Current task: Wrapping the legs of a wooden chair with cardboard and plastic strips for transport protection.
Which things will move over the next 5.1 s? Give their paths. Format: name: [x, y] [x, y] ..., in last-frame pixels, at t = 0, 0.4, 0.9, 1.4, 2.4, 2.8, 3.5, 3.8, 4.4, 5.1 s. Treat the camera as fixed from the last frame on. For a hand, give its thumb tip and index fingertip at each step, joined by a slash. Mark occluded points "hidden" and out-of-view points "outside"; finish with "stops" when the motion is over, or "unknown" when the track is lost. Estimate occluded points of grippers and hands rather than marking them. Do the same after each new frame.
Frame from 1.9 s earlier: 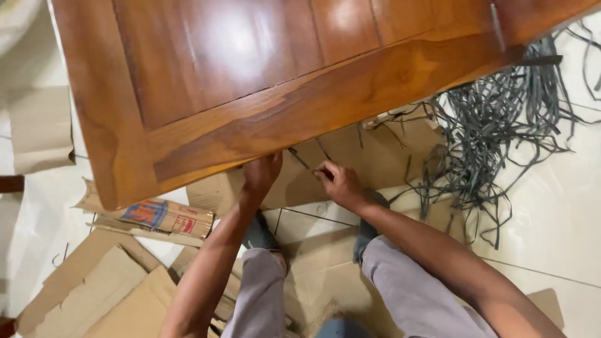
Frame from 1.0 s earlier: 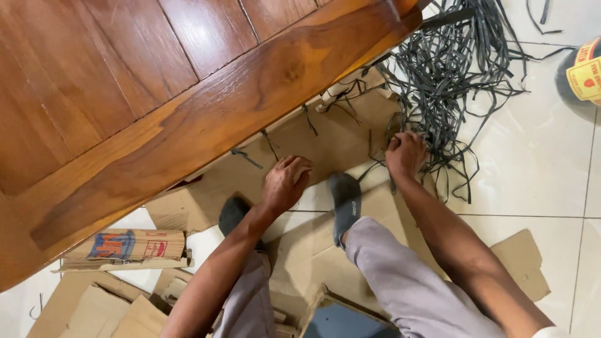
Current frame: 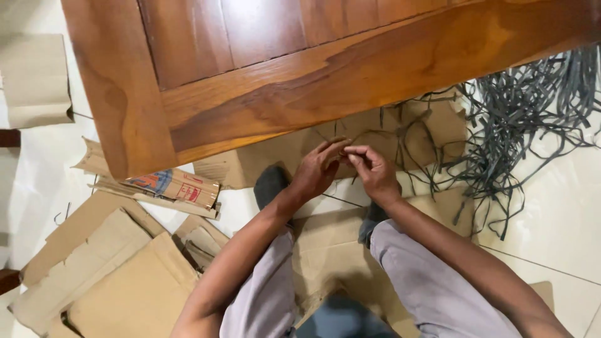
short black plastic strip: [346, 153] [340, 139] [322, 158] [337, 161] hidden hidden hidden hidden hidden hidden
black plastic tying strip: hidden hidden hidden hidden [398, 139] [396, 138] [313, 168] [311, 174] [312, 164] [301, 148]
left hand: [337, 160]/[348, 140] [327, 151]/[332, 156] [317, 154]/[323, 157] [331, 176]/[333, 166] [333, 175]/[334, 167] [332, 171]/[332, 164] [291, 150]/[295, 145] [284, 146]/[280, 133] [302, 133]/[298, 122] [302, 138]/[296, 135]
right hand: [352, 156]/[347, 151] [379, 112]/[376, 106] [328, 146]/[324, 149] [342, 144]/[338, 152] [399, 141]/[405, 135] [397, 140]/[395, 140] [332, 178]/[333, 183] [331, 180]/[330, 185] [308, 132]/[296, 132] [303, 143]/[298, 145]

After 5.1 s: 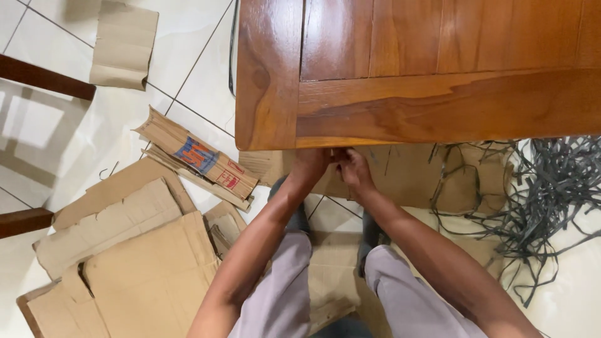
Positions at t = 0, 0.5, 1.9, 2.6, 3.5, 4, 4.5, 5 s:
black plastic tying strip: [335, 158] [320, 149] [335, 150] hidden [319, 147] [328, 144] [335, 148] [342, 142]
left hand: [341, 150]/[335, 145] [312, 148]/[313, 143] [328, 155]/[332, 147] [329, 157]/[331, 150] [323, 149]/[327, 151] [327, 150]/[326, 146] [325, 158]/[325, 151] [334, 143]/[339, 139]
right hand: [337, 153]/[332, 154] [324, 159]/[321, 155] [344, 145]/[338, 143] [345, 135]/[337, 128] [329, 157]/[327, 163] [331, 131]/[333, 132] [339, 131]/[340, 132] [342, 130]/[339, 136]

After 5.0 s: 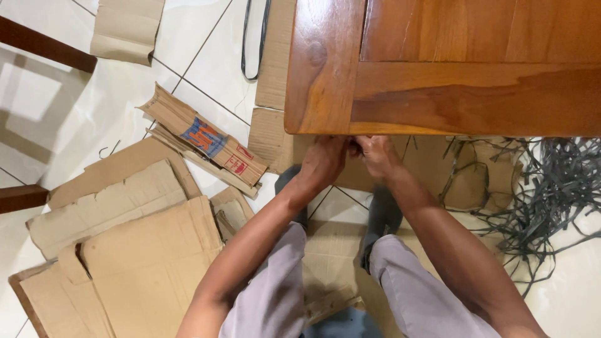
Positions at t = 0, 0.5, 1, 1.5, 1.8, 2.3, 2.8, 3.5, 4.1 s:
left hand: [345, 144]/[350, 141] [334, 143]/[334, 142] [336, 137]/[337, 134] [335, 139]/[339, 133] [334, 143]/[337, 137] [339, 135]/[333, 136] [341, 125]/[341, 133] [340, 122]/[340, 129] [338, 126]/[338, 135]
right hand: [353, 131]/[349, 137] [350, 130]/[353, 129] [354, 129]/[357, 129] [351, 131]/[350, 135] [351, 131]/[348, 129] [351, 129]/[350, 131] [350, 136]/[349, 131] [350, 147]/[346, 138] [347, 141]/[347, 143]

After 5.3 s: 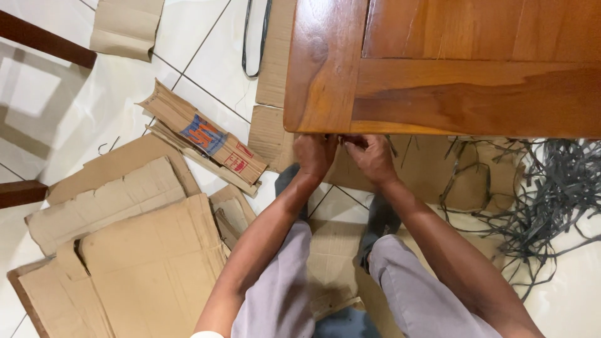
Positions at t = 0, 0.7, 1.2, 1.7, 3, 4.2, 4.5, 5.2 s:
right hand: [347, 142]/[345, 133] [349, 141]/[342, 131] [354, 123]/[355, 115] [349, 127]/[351, 115] [347, 130]/[348, 118] [354, 119]/[358, 106] [352, 114]/[358, 100] [359, 122]/[360, 110]

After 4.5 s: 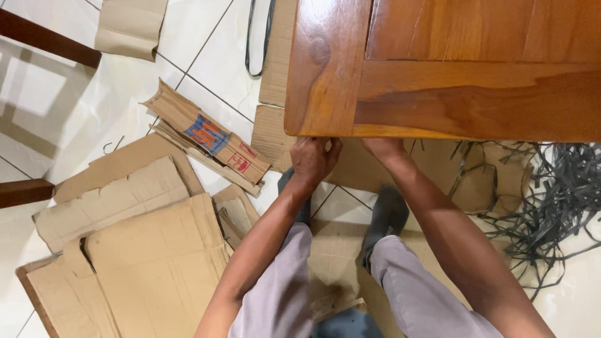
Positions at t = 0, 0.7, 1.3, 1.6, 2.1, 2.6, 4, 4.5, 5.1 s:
left hand: [337, 138]/[332, 138] [342, 137]/[331, 132] [337, 135]/[331, 135] [336, 135]/[331, 134] [336, 136]/[330, 133] [334, 137]/[329, 132] [261, 144]/[265, 64] [289, 117]/[291, 58] [279, 141]/[245, 142]
right hand: [356, 113]/[362, 99] [364, 121]/[365, 109] [364, 123]/[366, 112] [361, 124]/[365, 112] [361, 124]/[364, 111] [362, 123]/[367, 111] outside unknown

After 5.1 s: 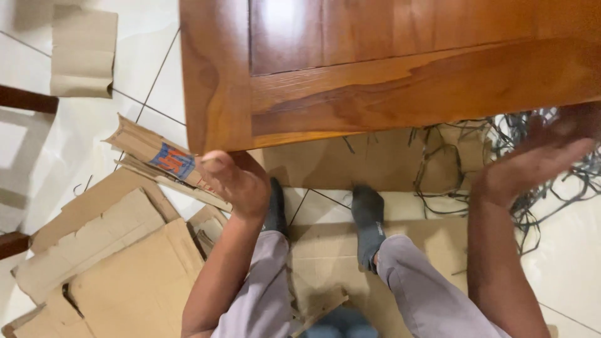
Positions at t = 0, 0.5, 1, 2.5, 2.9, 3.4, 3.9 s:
loose tangle of black plastic strips: [439, 169] [439, 164] [474, 195] [494, 173] [481, 192] [508, 213] [508, 213]
left hand: [243, 156]/[208, 161] [385, 198]/[393, 184] [379, 208]/[388, 197] [374, 204]/[380, 194] [361, 190]/[369, 180] [234, 171]/[227, 171] [197, 167]/[168, 183]
right hand: [577, 145]/[590, 111] [389, 171]/[401, 145] [483, 174]/[507, 165] [468, 135]/[475, 125] [494, 166]/[500, 166] [432, 182]/[452, 171] [476, 175]/[517, 153]

